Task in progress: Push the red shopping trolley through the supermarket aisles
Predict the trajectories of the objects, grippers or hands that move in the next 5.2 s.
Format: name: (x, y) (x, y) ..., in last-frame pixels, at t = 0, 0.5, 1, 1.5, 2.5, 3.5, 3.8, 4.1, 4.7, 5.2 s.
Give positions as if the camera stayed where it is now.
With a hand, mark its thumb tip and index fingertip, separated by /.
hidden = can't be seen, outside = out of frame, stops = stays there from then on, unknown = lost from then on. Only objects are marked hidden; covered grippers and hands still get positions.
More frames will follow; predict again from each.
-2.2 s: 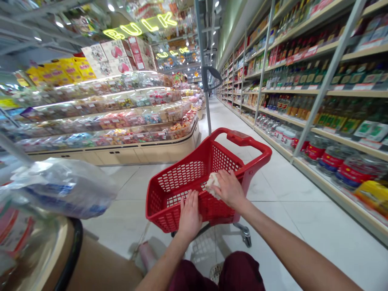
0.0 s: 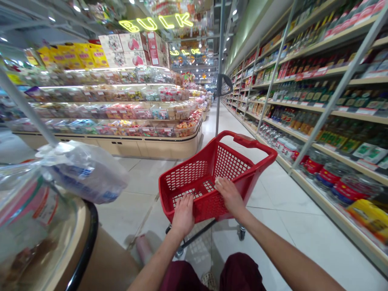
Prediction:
red shopping trolley: (213, 179) (215, 179) (213, 176) (215, 176) (222, 175) (222, 176) (225, 176) (227, 178) (230, 176) (231, 176)
crumpled white wipe: (218, 182) (217, 181) (228, 169) (225, 181) (234, 196) (221, 198) (209, 199) (215, 207) (228, 225) (251, 218)
left hand: (189, 215)/(193, 195) (187, 215)/(191, 194) (189, 217)/(188, 196) (191, 212)/(194, 195) (203, 213)/(204, 195) (200, 219)/(204, 197) (202, 220)/(209, 197) (201, 216)/(208, 196) (201, 220)/(209, 198) (207, 220)/(215, 201)
right hand: (229, 187)/(220, 181) (227, 190)/(217, 183) (231, 179)/(223, 172) (227, 188)/(221, 182) (237, 205)/(230, 196) (227, 209)/(219, 202) (217, 210)/(209, 201) (222, 220)/(214, 214) (231, 232)/(222, 222) (258, 234)/(251, 220)

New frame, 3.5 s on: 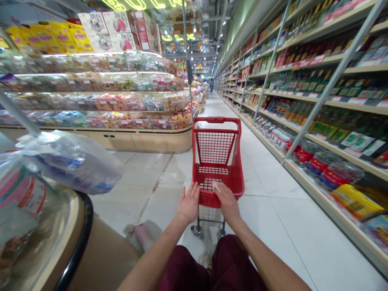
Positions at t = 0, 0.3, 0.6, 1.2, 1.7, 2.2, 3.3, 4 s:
red shopping trolley: (217, 166) (219, 166) (221, 167) (224, 166) (225, 166) (220, 166) (197, 167) (192, 168)
crumpled white wipe: (215, 187) (204, 188) (210, 195) (222, 212) (244, 205) (254, 194) (212, 191) (201, 194)
left hand: (195, 208)/(199, 187) (197, 208)/(204, 186) (196, 204)/(203, 186) (197, 208)/(204, 188) (202, 208)/(210, 190) (203, 196)/(206, 190) (203, 200)/(207, 199) (190, 210)/(196, 206)
right hand: (221, 197)/(214, 190) (211, 198)/(204, 190) (216, 207)/(208, 202) (225, 218)/(217, 210) (251, 218)/(244, 206) (257, 211)/(251, 197) (219, 199)/(211, 191) (209, 202)/(200, 194)

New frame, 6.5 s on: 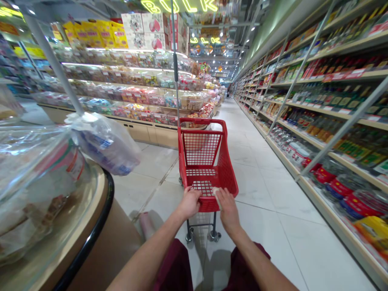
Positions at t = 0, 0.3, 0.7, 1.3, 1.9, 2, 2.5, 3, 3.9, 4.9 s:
red shopping trolley: (206, 166) (206, 166) (208, 166) (209, 165) (211, 166) (212, 166) (210, 165) (212, 165) (213, 166) (215, 174)
crumpled white wipe: (216, 192) (230, 188) (227, 189) (207, 193) (234, 189) (233, 189) (217, 192) (227, 190) (225, 193) (267, 198)
left hand: (196, 204)/(201, 203) (189, 204)/(194, 185) (191, 204)/(198, 191) (194, 205)/(199, 186) (196, 206)/(203, 188) (196, 205)/(203, 187) (196, 205)/(204, 187) (198, 205)/(204, 188) (200, 199)/(205, 185) (209, 172)/(206, 173)
right hand: (227, 203)/(218, 191) (234, 198)/(226, 188) (228, 200)/(220, 190) (218, 204)/(209, 194) (235, 202)/(227, 190) (237, 203)/(229, 190) (228, 205)/(220, 194) (236, 204)/(227, 191) (229, 206)/(221, 194) (271, 203)/(264, 192)

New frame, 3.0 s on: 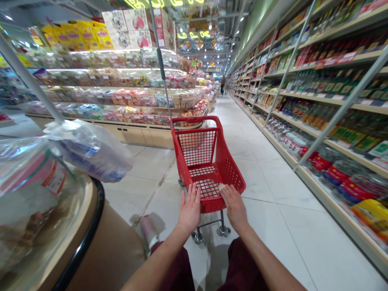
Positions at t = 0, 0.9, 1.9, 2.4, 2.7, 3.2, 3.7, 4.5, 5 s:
red shopping trolley: (206, 164) (207, 165) (210, 173) (206, 176) (201, 174) (194, 172) stops
crumpled white wipe: (222, 188) (221, 191) (263, 193) (266, 187) (246, 183) (255, 184) (229, 180) (228, 182) (244, 183)
left hand: (193, 206)/(199, 188) (196, 199)/(200, 184) (202, 171)/(200, 173) (206, 179)/(209, 175) (203, 180)/(205, 174) (199, 185)/(202, 178) (197, 185)/(200, 180) (198, 186)/(201, 176) (199, 189)/(202, 176)
right hand: (232, 201)/(222, 189) (225, 204)/(216, 193) (268, 197)/(261, 186) (264, 194)/(258, 182) (252, 192)/(244, 181) (252, 193)/(246, 180) (240, 194)/(232, 181) (240, 195)/(231, 182) (249, 196)/(241, 183)

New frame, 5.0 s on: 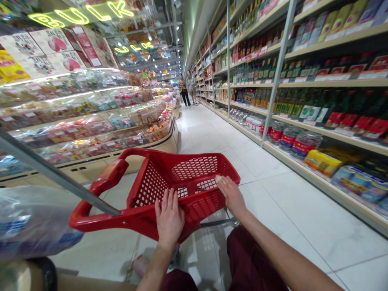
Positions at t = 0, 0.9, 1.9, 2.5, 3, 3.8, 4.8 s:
crumpled white wipe: (219, 180) (209, 183) (156, 229) (180, 201) (203, 208) (228, 195) (233, 198)
left hand: (178, 207)/(177, 192) (148, 219)/(143, 200) (126, 251)/(120, 230) (155, 230)/(153, 211) (175, 219)/(178, 199) (192, 215)/(192, 195) (190, 218)/(190, 196)
right hand: (227, 191)/(217, 182) (213, 194)/(204, 185) (161, 240)/(153, 237) (184, 215)/(177, 210) (207, 212)/(201, 209) (231, 202)/(226, 197) (238, 202)/(231, 198)

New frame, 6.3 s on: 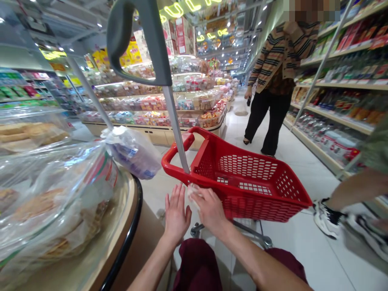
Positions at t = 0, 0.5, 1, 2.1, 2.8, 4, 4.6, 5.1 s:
crumpled white wipe: (193, 192) (198, 176) (188, 159) (166, 121) (191, 170) (196, 175) (207, 182) (231, 188)
right hand: (195, 200)/(189, 194) (203, 183)/(196, 175) (193, 166)/(184, 158) (165, 139)/(157, 137) (195, 182)/(189, 182) (198, 183)/(191, 179) (212, 187)/(204, 177) (234, 195)/(223, 183)

